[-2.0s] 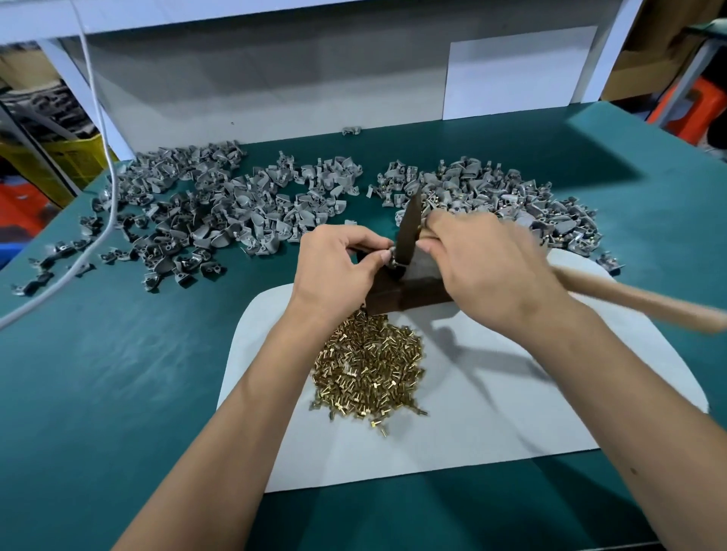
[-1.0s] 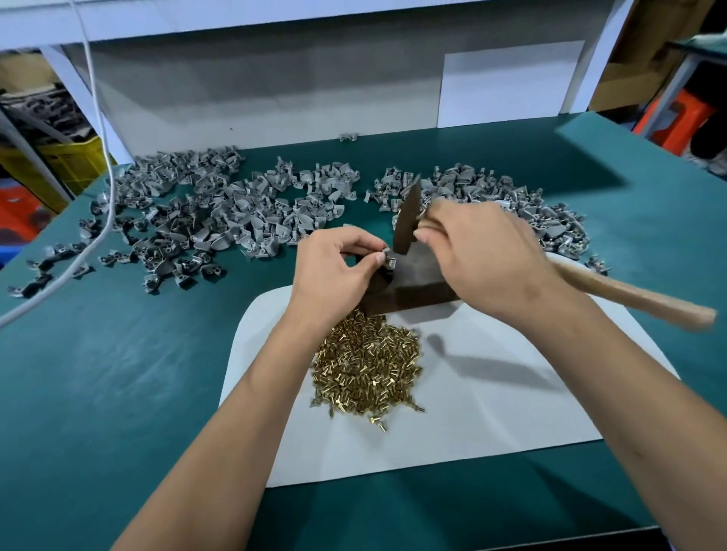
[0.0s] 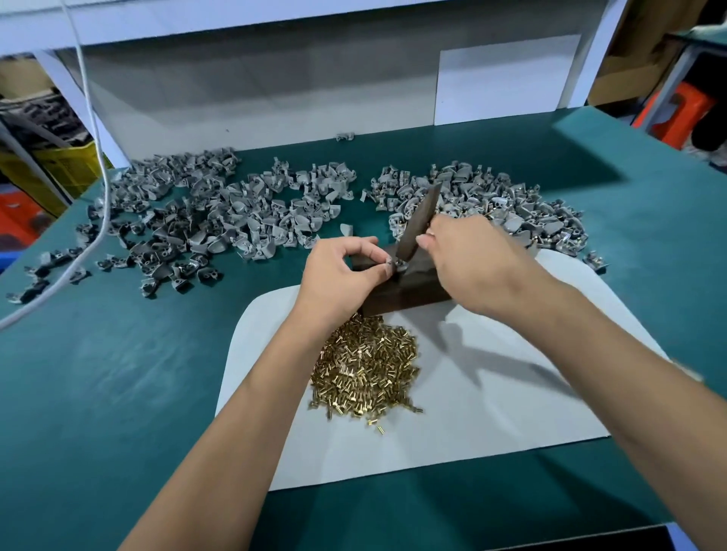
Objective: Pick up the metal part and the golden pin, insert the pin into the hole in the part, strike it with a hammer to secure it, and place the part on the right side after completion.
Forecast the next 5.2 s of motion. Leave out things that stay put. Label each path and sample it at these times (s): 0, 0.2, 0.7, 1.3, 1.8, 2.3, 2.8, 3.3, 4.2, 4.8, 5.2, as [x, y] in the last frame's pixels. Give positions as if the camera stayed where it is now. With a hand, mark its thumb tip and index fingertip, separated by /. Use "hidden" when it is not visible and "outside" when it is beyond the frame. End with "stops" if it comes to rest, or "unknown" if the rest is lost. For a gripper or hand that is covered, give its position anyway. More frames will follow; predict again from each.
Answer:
wooden-handled hammer: [511, 273] [513, 234] [530, 278] [531, 301] [526, 315] stops
small grey metal part: [346, 229] [346, 229] [346, 229] [346, 229] [346, 229] [346, 229] [345, 230] [311, 238] [263, 233] [369, 227] [398, 240]
golden pin: hidden hidden hidden hidden hidden hidden hidden hidden hidden [378, 239] [410, 230]
left hand: [391, 272]/[389, 266] [391, 269]/[391, 264] [386, 264]/[389, 263] [392, 265]/[395, 266] [392, 256]/[399, 263] [389, 244]/[398, 247] [266, 222]/[283, 219] [288, 231]/[293, 230] [261, 246]/[257, 236] [357, 235]/[363, 222] [386, 249]/[390, 237]
right hand: [422, 234]/[438, 246] [429, 193]/[442, 205] [441, 280]/[457, 280] [445, 348]/[455, 333] [395, 265]/[400, 258] [450, 214]/[478, 236] [344, 238]/[352, 235] [321, 237]/[324, 233] [284, 297]/[288, 298] [387, 240]/[376, 237] [408, 244]/[412, 225]

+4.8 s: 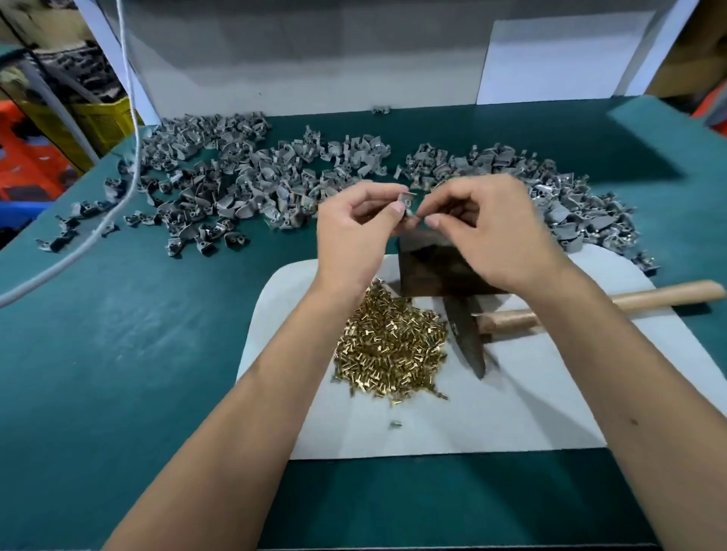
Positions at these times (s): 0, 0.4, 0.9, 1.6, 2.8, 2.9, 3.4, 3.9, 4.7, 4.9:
wooden-handled hammer: [557, 315] [557, 315] [557, 315] [557, 315] [557, 315] [557, 315] [557, 315] [560, 315] [563, 242] [568, 259]
small grey metal part: [406, 204] [440, 220] [446, 226] [446, 228] [440, 224] [441, 225] [444, 234] [442, 244] stops
golden pin: [418, 217] [453, 210] [454, 216] [452, 215] hidden hidden [443, 233] [439, 242] stops
left hand: [395, 211]/[403, 198] [425, 228]/[430, 215] [435, 234]/[439, 223] [446, 250]/[446, 223] [435, 248]/[431, 220] [435, 249]/[431, 223] [442, 249]/[444, 230] [435, 248]/[433, 240] [435, 250]/[430, 249] [431, 251]/[428, 248]
right hand: [427, 219]/[416, 214] [449, 225]/[456, 204] [454, 231]/[464, 209] [458, 229]/[464, 207] [452, 227]/[446, 226] [451, 229]/[447, 230] [456, 235]/[450, 234] [495, 346]/[486, 311] [481, 177]/[489, 208] [466, 194]/[475, 218]

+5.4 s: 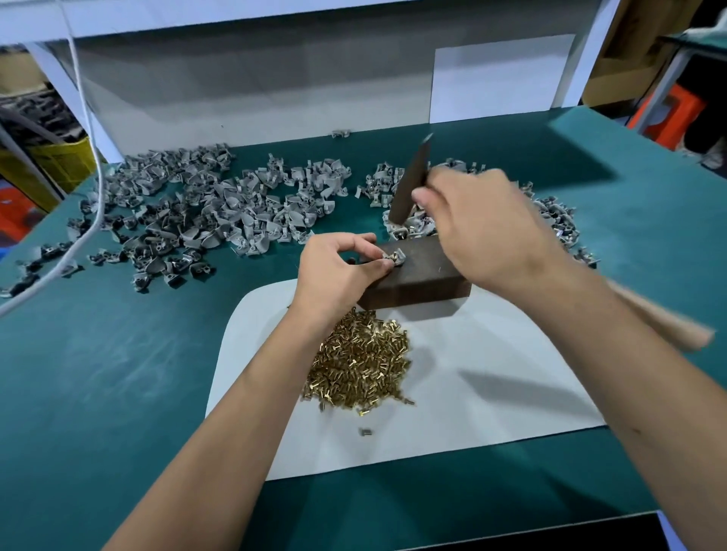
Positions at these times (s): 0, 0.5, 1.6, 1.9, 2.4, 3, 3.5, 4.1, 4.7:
wooden-handled hammer: [517, 236] [522, 251] [524, 294] [510, 318] stops
small grey metal part: [398, 257] [392, 259] [392, 254] [389, 254] [367, 252] [346, 251] [372, 233] hidden hidden
left hand: [391, 262]/[387, 260] [390, 264]/[385, 261] [385, 257]/[386, 257] [383, 253]/[385, 254] [320, 233]/[326, 236] [287, 259]/[298, 244] [302, 257]/[296, 256] [272, 244]/[276, 231] [287, 265]/[291, 251]
right hand: [418, 187]/[424, 197] [411, 211]/[423, 227] [445, 343]/[450, 331] [392, 251]/[391, 231] [368, 225]/[371, 225] [346, 252]/[336, 246] [374, 232]/[364, 230] [364, 226]/[376, 208] [279, 341]/[270, 342]

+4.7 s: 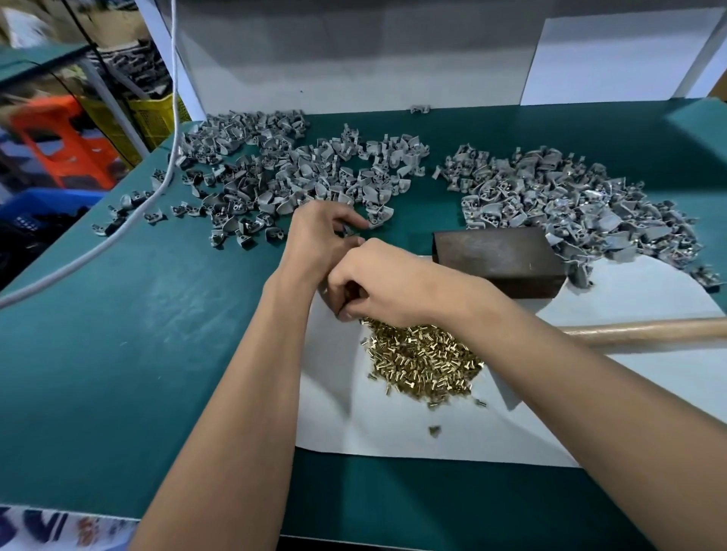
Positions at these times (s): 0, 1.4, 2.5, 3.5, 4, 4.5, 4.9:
left hand: [359, 241]/[364, 227] [486, 257]/[485, 207] [466, 254]/[488, 228] [485, 245]/[478, 217] [485, 250]/[477, 226] [489, 253]/[478, 232] [484, 242]/[481, 227]
right hand: [347, 316]/[339, 316] [489, 245]/[497, 214] [498, 250]/[505, 220] [501, 222]/[499, 222] [502, 224]/[501, 225] [507, 229]/[503, 228] [499, 230]/[494, 231]

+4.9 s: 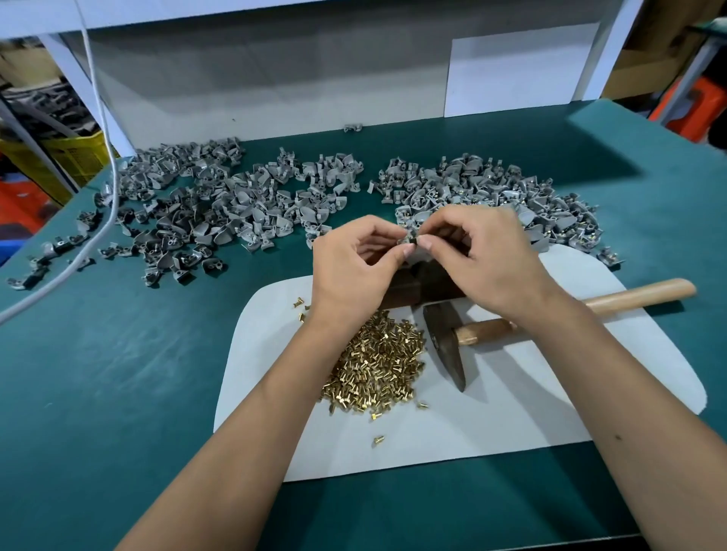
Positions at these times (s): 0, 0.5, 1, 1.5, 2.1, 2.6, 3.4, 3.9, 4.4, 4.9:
wooden-handled hammer: [545, 317] [545, 321] [546, 252] [549, 251] [534, 263] [553, 229] [543, 267] [554, 275] [541, 319] [541, 319]
small grey metal part: [412, 240] [419, 256] [419, 257] [419, 257] [417, 261] [418, 254] [412, 257] [413, 253] [415, 253] hidden
golden pin: [412, 239] [420, 253] [419, 255] hidden hidden [417, 253] hidden hidden hidden hidden
left hand: [411, 250]/[405, 236] [409, 259]/[409, 247] [408, 261]/[407, 260] [410, 261]/[408, 260] [409, 262]/[407, 260] [411, 259]/[408, 259] [409, 261]/[405, 259] [404, 254]/[407, 259] [404, 255]/[407, 262] [285, 228]/[288, 224]
right hand: [421, 237]/[417, 239] [467, 353]/[462, 329] [449, 222]/[457, 236] [440, 224]/[462, 241] [433, 216]/[445, 226] [443, 191]/[459, 208] [429, 228]/[442, 239] [467, 329]/[466, 323] [409, 270]/[409, 241] [425, 213]/[468, 222]

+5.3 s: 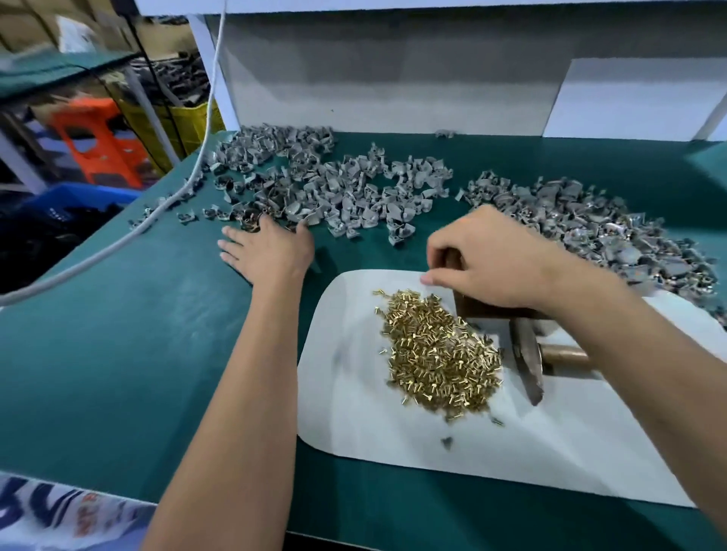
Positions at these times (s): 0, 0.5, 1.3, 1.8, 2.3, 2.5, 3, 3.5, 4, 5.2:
small grey metal part: hidden hidden hidden [445, 234] [458, 242] [466, 247] [497, 245] stops
left hand: [300, 225]/[269, 233] [335, 250]/[332, 226] [366, 238]/[390, 212] [452, 234]/[455, 225] [462, 236]/[455, 228] [465, 239]/[464, 231] [493, 255]/[493, 233] [500, 266]/[501, 242] [494, 266]/[496, 242] [494, 260]/[499, 243]
right hand: [418, 282]/[439, 280] [370, 298]/[371, 291] [418, 291]/[406, 297] [556, 240]/[535, 228] [590, 240]/[568, 228] [589, 239]/[569, 226] [510, 249]/[518, 216] [508, 256]/[525, 232] [508, 253]/[520, 238] [518, 244]/[513, 240]

